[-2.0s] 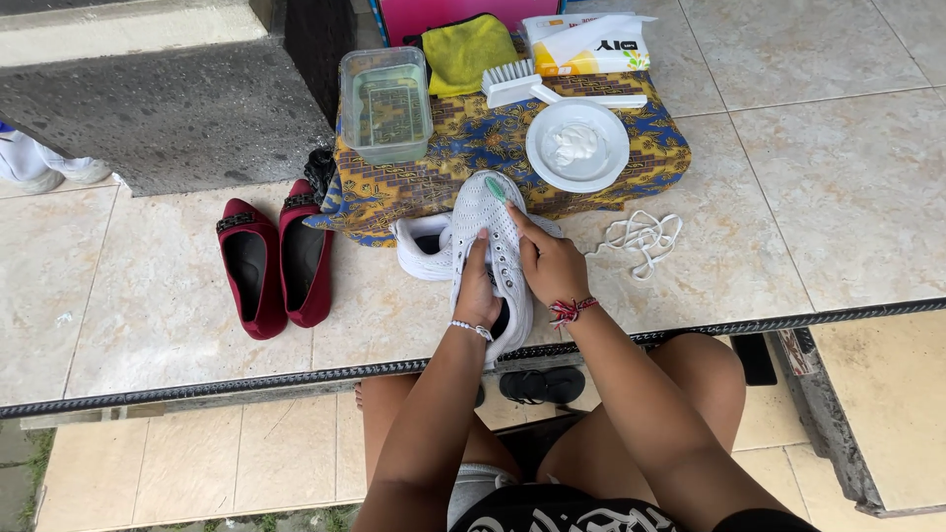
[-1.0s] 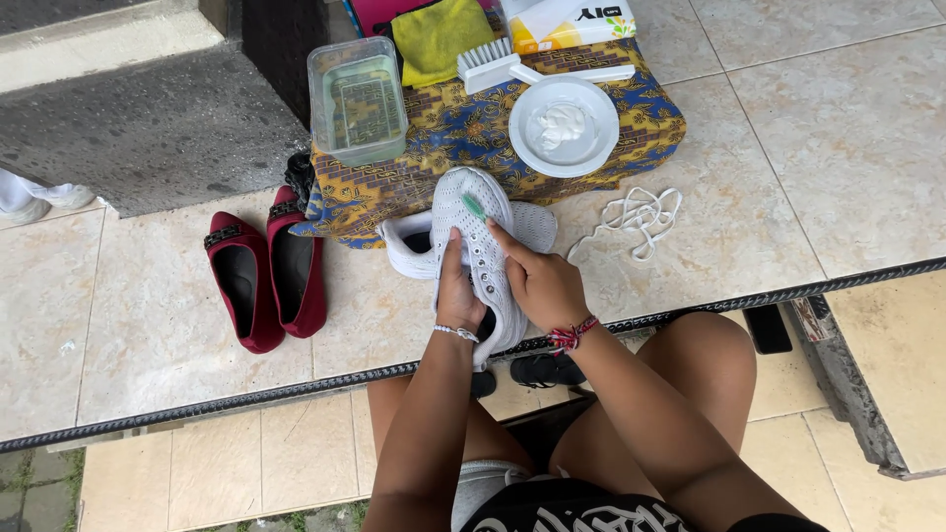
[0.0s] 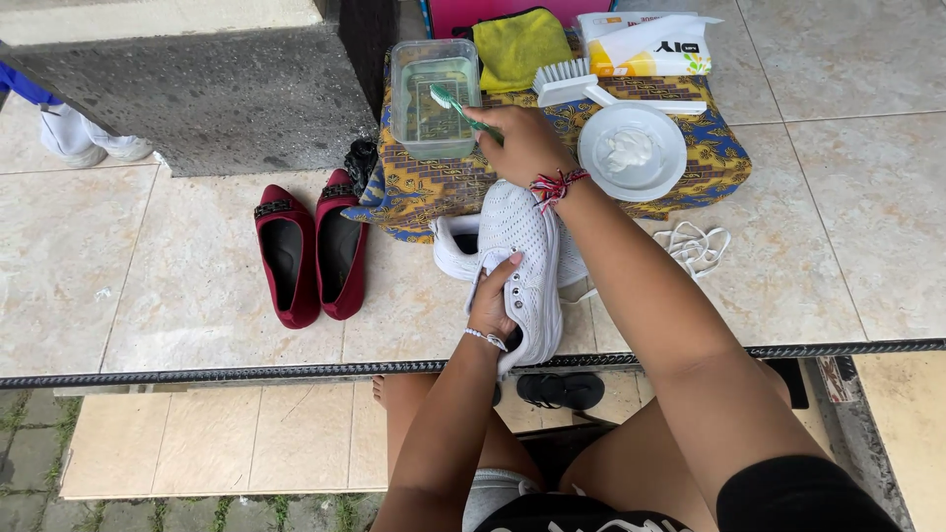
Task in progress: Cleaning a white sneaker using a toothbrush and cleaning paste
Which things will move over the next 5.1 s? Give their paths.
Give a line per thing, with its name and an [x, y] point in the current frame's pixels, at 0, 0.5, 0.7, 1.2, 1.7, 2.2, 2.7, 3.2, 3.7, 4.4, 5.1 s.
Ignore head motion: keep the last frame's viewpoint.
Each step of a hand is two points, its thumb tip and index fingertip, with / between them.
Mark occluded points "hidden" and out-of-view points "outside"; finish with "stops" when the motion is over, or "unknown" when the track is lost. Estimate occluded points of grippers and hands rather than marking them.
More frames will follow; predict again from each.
green toothbrush: [467, 115] [452, 126] [472, 123] [557, 280] [553, 290] [546, 236] [555, 256] [572, 303] [557, 257] [550, 255] [553, 265]
left hand: [521, 253]/[521, 244] [510, 259]/[513, 240] [504, 256]/[512, 238] [506, 247]/[519, 240] [506, 246]/[520, 239] [524, 255]/[528, 239] [532, 250]/[533, 236] [535, 248]/[534, 238] [544, 249]/[538, 234] [523, 255]/[533, 242] [499, 233]/[536, 223]
right hand: [482, 133]/[462, 108] [463, 126]/[443, 126] [492, 129]/[468, 115] [576, 314]/[559, 287] [572, 320]/[553, 294] [565, 273]/[546, 241] [577, 287]/[554, 257] [593, 337]/[571, 304] [576, 292]/[555, 258] [572, 289]/[549, 257] [575, 294]/[552, 268]

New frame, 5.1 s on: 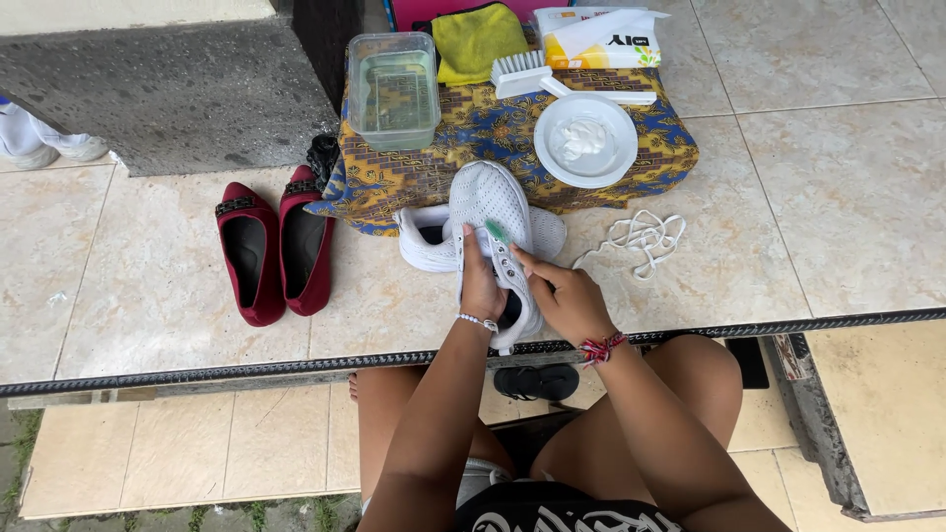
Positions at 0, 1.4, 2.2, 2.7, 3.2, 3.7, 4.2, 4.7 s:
green toothbrush: [513, 248] [508, 267] [508, 201] [525, 233] [528, 247] [503, 190] [518, 218] [539, 273]
left hand: [463, 220]/[499, 211] [452, 222]/[493, 211] [502, 222]/[503, 212] [508, 231]/[500, 214] [507, 231]/[497, 215] stops
right hand: [534, 276]/[512, 251] [532, 297]/[506, 268] [528, 232]/[506, 200] [544, 264]/[522, 236] [549, 278]/[526, 249] [521, 225]/[498, 189] [533, 253]/[515, 218] [553, 307]/[537, 273]

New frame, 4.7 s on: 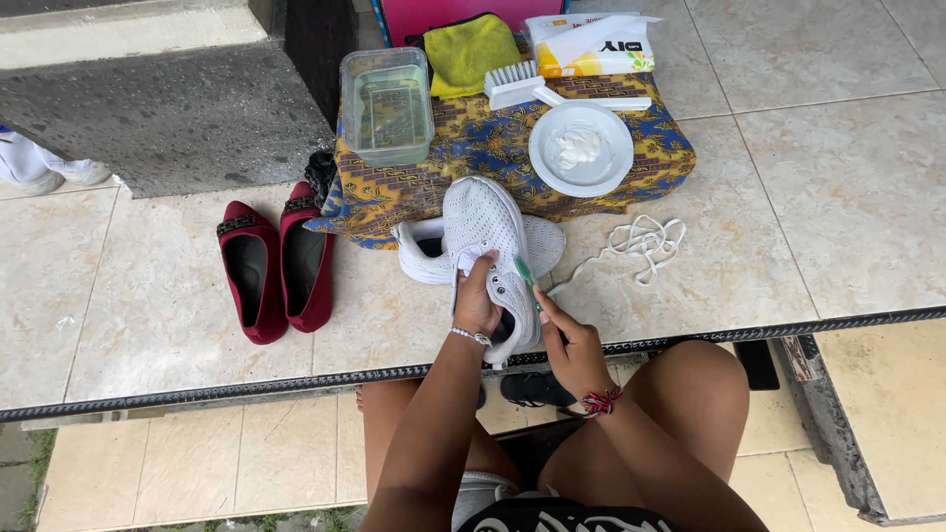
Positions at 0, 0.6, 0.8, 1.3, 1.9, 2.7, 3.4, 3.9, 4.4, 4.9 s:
green toothbrush: [535, 288] [519, 259] [539, 283] [525, 247] [498, 191] [495, 195] [505, 199] [527, 244] [552, 298] [533, 268]
left hand: [498, 250]/[488, 235] [496, 248]/[487, 231] [496, 249]/[487, 232] [495, 247]/[487, 231] [501, 243]/[490, 226] [510, 235]/[502, 219] [511, 236]/[505, 223] [495, 230]/[501, 220] [485, 233]/[496, 225] [461, 231]/[493, 216]
right hand: [551, 322]/[533, 288] [534, 293]/[514, 259] [553, 315]/[535, 278] [541, 281]/[520, 248] [521, 223]/[493, 190] [516, 226]/[493, 200] [526, 234]/[505, 203] [547, 275]/[525, 248] [575, 329]/[552, 303] [554, 297]/[531, 273]

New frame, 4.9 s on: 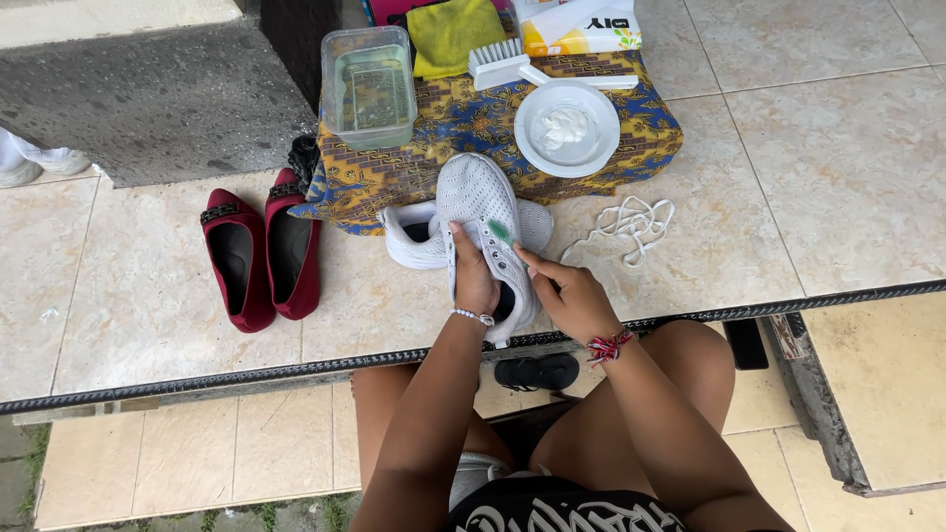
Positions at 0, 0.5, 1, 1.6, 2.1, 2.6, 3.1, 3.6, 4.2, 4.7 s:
white unlaced sneaker: [483, 238] [483, 236] [483, 236] [483, 233] [487, 262] [468, 269] [441, 276] [445, 263] [467, 233] [484, 234]
green toothbrush: [517, 248] [509, 251] [515, 298] [501, 228] [516, 213] [490, 191] [399, 85] [379, 113] [496, 198] [509, 201]
left hand: [445, 212]/[478, 197] [443, 212]/[471, 200] [439, 208]/[465, 203] [462, 210]/[486, 200] [488, 230]/[499, 227] [458, 228]/[477, 230] [408, 259]/[439, 261] [431, 253]/[439, 236] [443, 212]/[477, 205] [481, 211]/[479, 218]
right hand: [539, 277]/[516, 253] [527, 277]/[506, 251] [539, 326]/[513, 300] [523, 260]/[500, 232] [545, 248]/[515, 213] [516, 229]/[490, 194] [417, 102]/[398, 85] [395, 115]/[375, 112] [519, 220]/[500, 199] [526, 224]/[507, 204]

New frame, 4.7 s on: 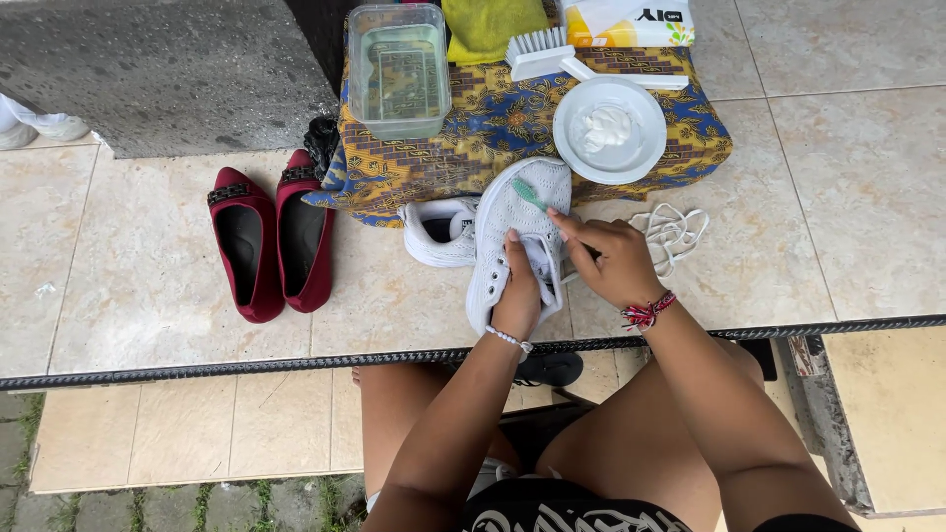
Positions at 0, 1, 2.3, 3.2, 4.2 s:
white unlaced sneaker: [517, 242] [528, 248] [501, 241] [509, 243] [539, 271]
green toothbrush: [550, 210] [566, 197] [512, 254] [551, 201] [603, 174]
left hand: [519, 219]/[511, 222] [528, 231]/[538, 227] [513, 240]/[527, 235] [518, 252]/[525, 238] [561, 282]/[559, 276]
right hand: [567, 236]/[548, 214] [590, 232]/[566, 205] [546, 275]/[509, 255] [576, 232]/[543, 205] [624, 210]/[597, 179]

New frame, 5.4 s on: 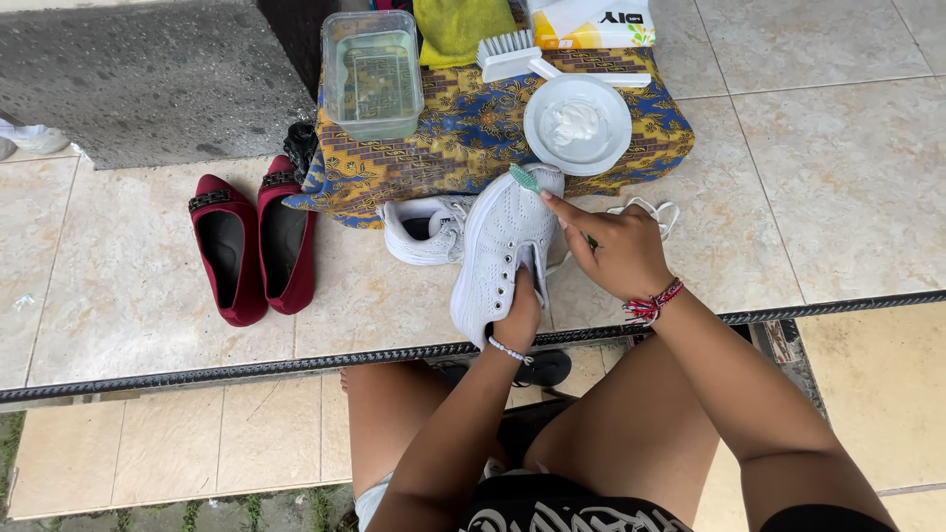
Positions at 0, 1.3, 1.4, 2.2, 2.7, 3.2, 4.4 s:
white unlaced sneaker: [504, 253] [478, 232] [477, 232] [481, 236] [484, 238] stops
green toothbrush: [544, 194] [490, 251] [489, 249] [515, 203] [523, 195] [522, 197] [521, 205]
left hand: [517, 251]/[528, 259] [454, 227]/[472, 211] [455, 227]/[473, 211] unknown
right hand: [570, 222]/[540, 193] [545, 215]/[512, 195] [545, 219]/[512, 198] [538, 237]/[506, 214] [549, 227]/[519, 204] [545, 227]/[517, 202] [546, 238]/[515, 212]

